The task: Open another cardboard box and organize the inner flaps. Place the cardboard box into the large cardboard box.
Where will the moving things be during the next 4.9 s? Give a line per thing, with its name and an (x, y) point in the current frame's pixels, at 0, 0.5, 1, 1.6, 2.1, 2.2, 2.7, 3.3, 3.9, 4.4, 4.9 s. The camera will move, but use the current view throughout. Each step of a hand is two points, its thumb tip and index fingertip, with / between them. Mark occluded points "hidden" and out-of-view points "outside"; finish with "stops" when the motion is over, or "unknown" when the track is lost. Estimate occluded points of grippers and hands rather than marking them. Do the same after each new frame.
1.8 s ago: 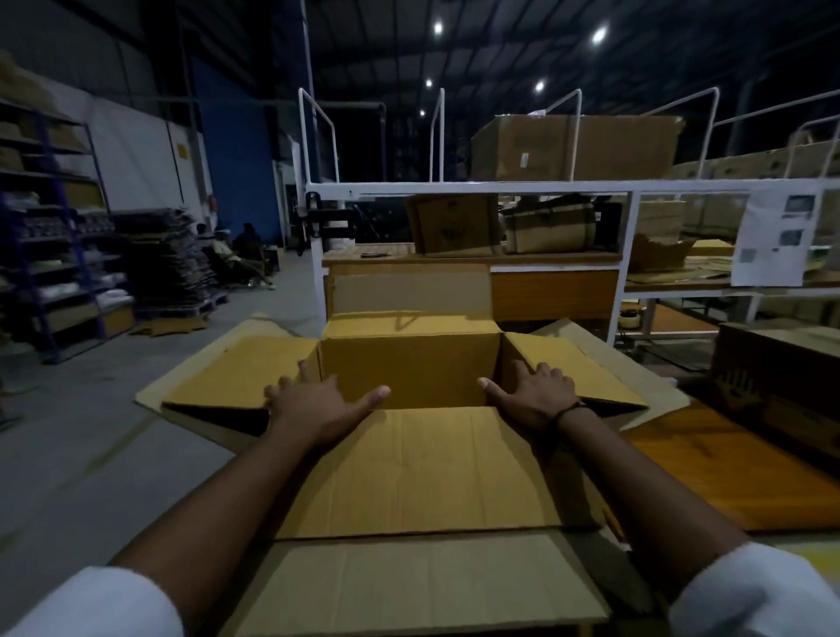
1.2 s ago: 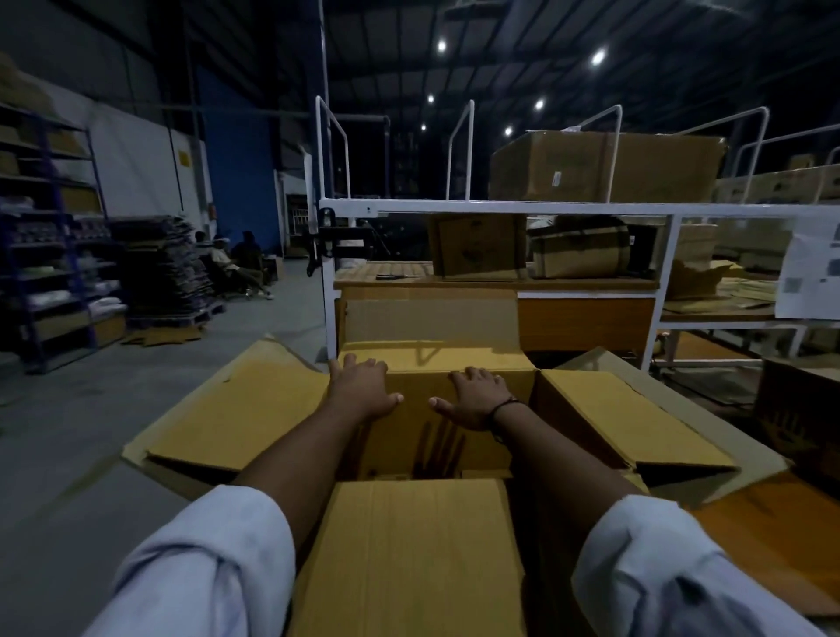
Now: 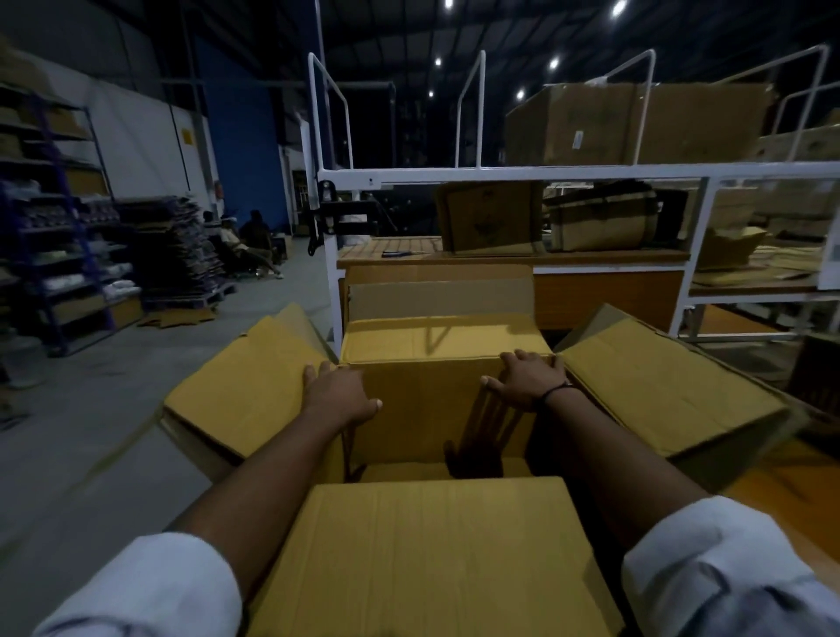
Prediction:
small cardboard box with yellow tape: (819, 378) (819, 378) (819, 378) (819, 378) (819, 378) (819, 378) (819, 378) (819, 378) (819, 378) (819, 378) outside
left hand: (383, 400)/(359, 379) (359, 435)/(314, 406) (476, 452)/(409, 426) (555, 487)/(494, 461) (603, 449)/(557, 450) (599, 441)/(565, 441) (704, 394)/(681, 358) outside/(839, 319) outside outside outside
right hand: (482, 376)/(503, 356) (564, 412)/(583, 399) (590, 451)/(596, 429) (631, 492)/(630, 459) (612, 445)/(615, 430) (610, 437)/(613, 422) (668, 389)/(676, 361) outside outside outside outside

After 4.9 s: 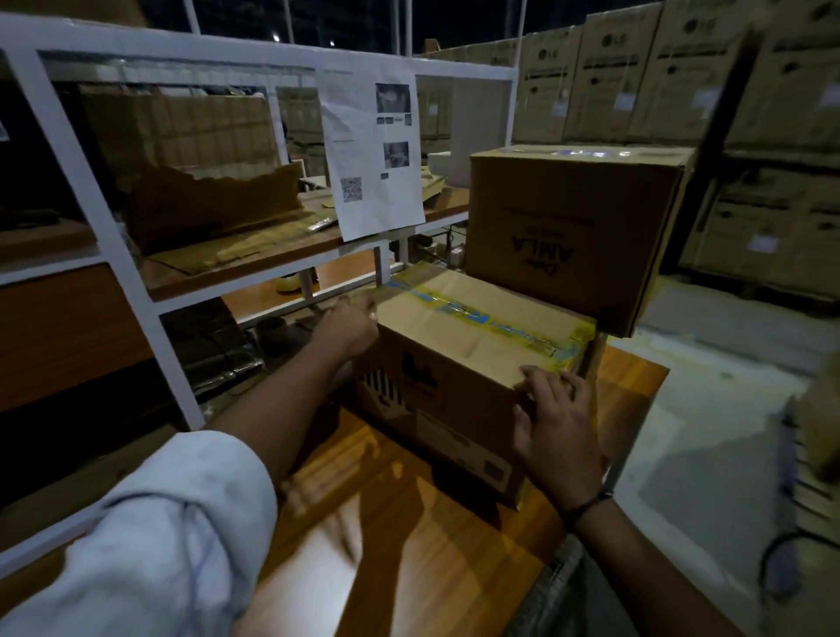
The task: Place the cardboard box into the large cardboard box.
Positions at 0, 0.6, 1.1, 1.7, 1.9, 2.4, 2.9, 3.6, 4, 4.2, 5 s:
small cardboard box with yellow tape: (472, 374) (409, 381) (329, 415) (329, 422) (325, 414) (337, 409) (330, 410) (352, 444) (332, 432) stops
left hand: (373, 311)/(368, 301) (319, 378)/(298, 350) (253, 472)/(205, 446) (301, 573)/(210, 540) (303, 546)/(207, 532) (269, 510)/(220, 470) (270, 512)/(200, 479) (237, 469)/(174, 433) (260, 430)/(233, 405) (283, 411)/(250, 398) (280, 405)/(245, 414)
right hand: (520, 417)/(522, 378) (467, 392)/(482, 367) (419, 393)/(422, 366) (435, 465)/(448, 401) (435, 454)/(441, 392) (438, 383)/(440, 371) (447, 392)/(435, 357) (433, 345)/(423, 312) (397, 370)/(389, 324) (391, 394)/(376, 337) (447, 333)/(457, 319)

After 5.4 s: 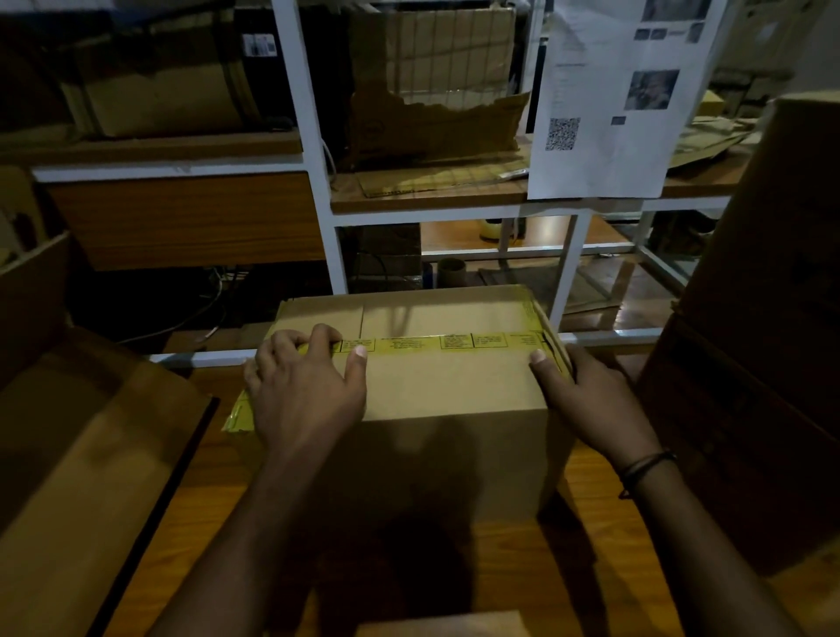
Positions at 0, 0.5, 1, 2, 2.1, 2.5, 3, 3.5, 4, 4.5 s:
small cardboard box with yellow tape: (409, 401) (417, 400) (444, 439) (399, 438) (400, 440) (415, 438) (416, 439) (409, 435) (418, 422) (418, 440)
left hand: (357, 347)/(332, 338) (354, 338)/(318, 311) (382, 431)/(373, 424) (373, 478)/(355, 404) (366, 482)/(342, 407) (355, 482)/(323, 409) (362, 480)/(324, 402) (290, 411)/(243, 373) (244, 398)/(214, 404) (253, 401)/(246, 392)
right hand: (536, 349)/(545, 350) (523, 320)/(557, 283) (524, 408)/(530, 420) (393, 487)/(388, 417) (406, 490)/(399, 418) (448, 481)/(455, 408) (398, 477)/(406, 397) (369, 491)/(380, 414) (371, 486)/(383, 416) (362, 498)/(372, 435)

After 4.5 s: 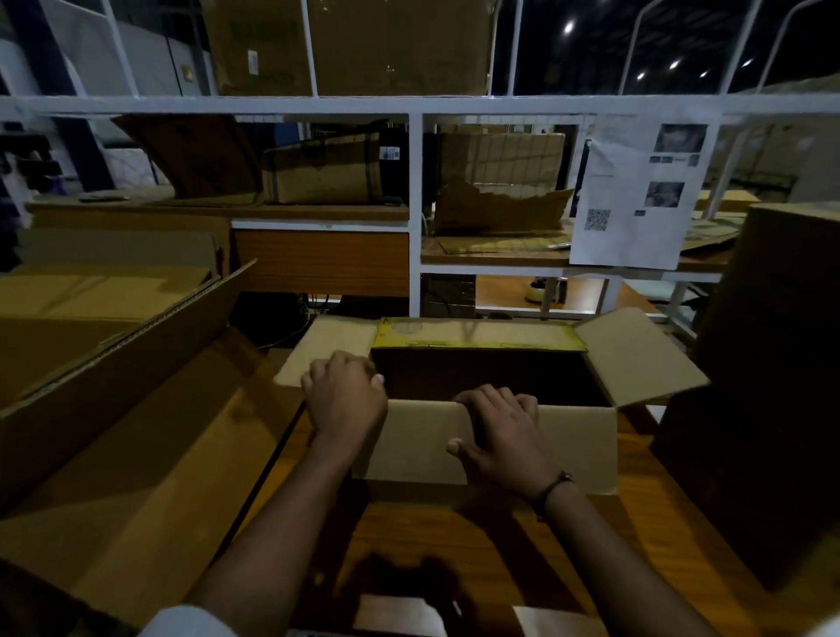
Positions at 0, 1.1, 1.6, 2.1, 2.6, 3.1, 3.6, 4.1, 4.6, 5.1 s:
small cardboard box with yellow tape: (486, 410) (471, 435) (467, 442) (470, 442) (468, 443) (470, 444) (488, 439) (475, 416) (468, 401) (460, 401)
left hand: (376, 372)/(369, 368) (444, 354)/(453, 324) (446, 347)/(451, 335) (414, 340)/(414, 334) (415, 340)/(411, 335) (414, 341)/(404, 337) (407, 342)/(402, 338) (427, 382)/(432, 376) (424, 389)/(431, 384) (350, 293)/(369, 302)
right hand: (447, 441)/(454, 402) (487, 356)/(482, 344) (470, 345)/(468, 334) (503, 350)/(502, 334) (500, 351)/(504, 342) (513, 348)/(523, 342) (462, 411)/(474, 420) (452, 417)/(482, 437) (435, 497)/(459, 398) (475, 384)/(505, 366)

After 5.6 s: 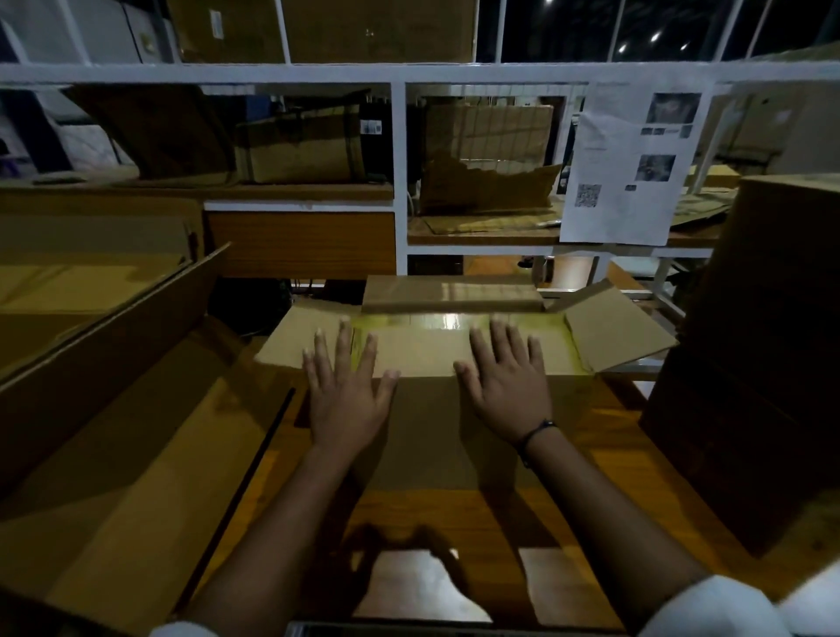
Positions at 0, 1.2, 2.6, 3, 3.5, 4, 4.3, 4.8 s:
small cardboard box with yellow tape: (457, 387) (457, 385) (480, 310) (469, 256) (346, 173) (92, 154) outside outside
left hand: (396, 368)/(368, 329) (396, 427)/(373, 373) (404, 325)/(368, 244) (378, 260)/(339, 141) (228, 136)/outside outside outside outside
right hand: (459, 360)/(477, 323) (527, 412)/(552, 373) (555, 323)/(597, 257) (560, 257)/(609, 171) (445, 159)/(513, 47) (168, 132)/(213, 11) (68, 147)/(101, 36) outside

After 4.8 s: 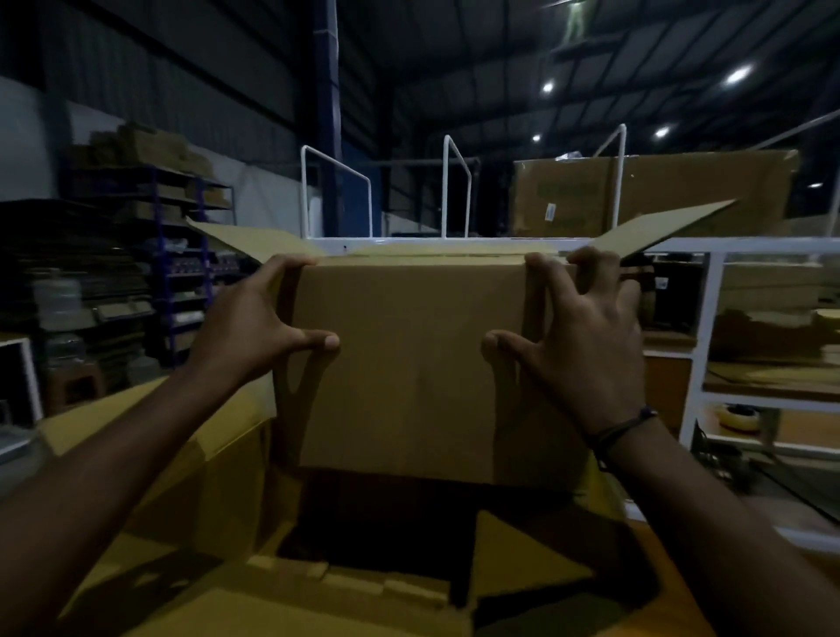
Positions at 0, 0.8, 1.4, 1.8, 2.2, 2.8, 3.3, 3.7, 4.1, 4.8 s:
small cardboard box with yellow tape: (427, 361) (302, 461) (314, 483) (311, 479) (282, 473) (310, 491) (323, 488) (327, 481) (364, 490) (381, 489)
left hand: (335, 340)/(312, 254) (218, 469)/(206, 390) (224, 493)/(183, 501) (232, 503)/(222, 474) (192, 471)/(213, 447) (223, 535)/(267, 480) (229, 503)/(257, 478) (307, 396)/(308, 371) (347, 464)/(361, 413) (346, 463)/(362, 408)
right hand: (494, 333)/(539, 254) (351, 486)/(387, 414) (347, 524)/(386, 483) (333, 518)/(385, 421) (310, 495)/(337, 474) (295, 547)/(332, 493) (313, 525)/(366, 491) (348, 390)/(379, 376) (362, 477)/(386, 425) (434, 459)/(475, 431)

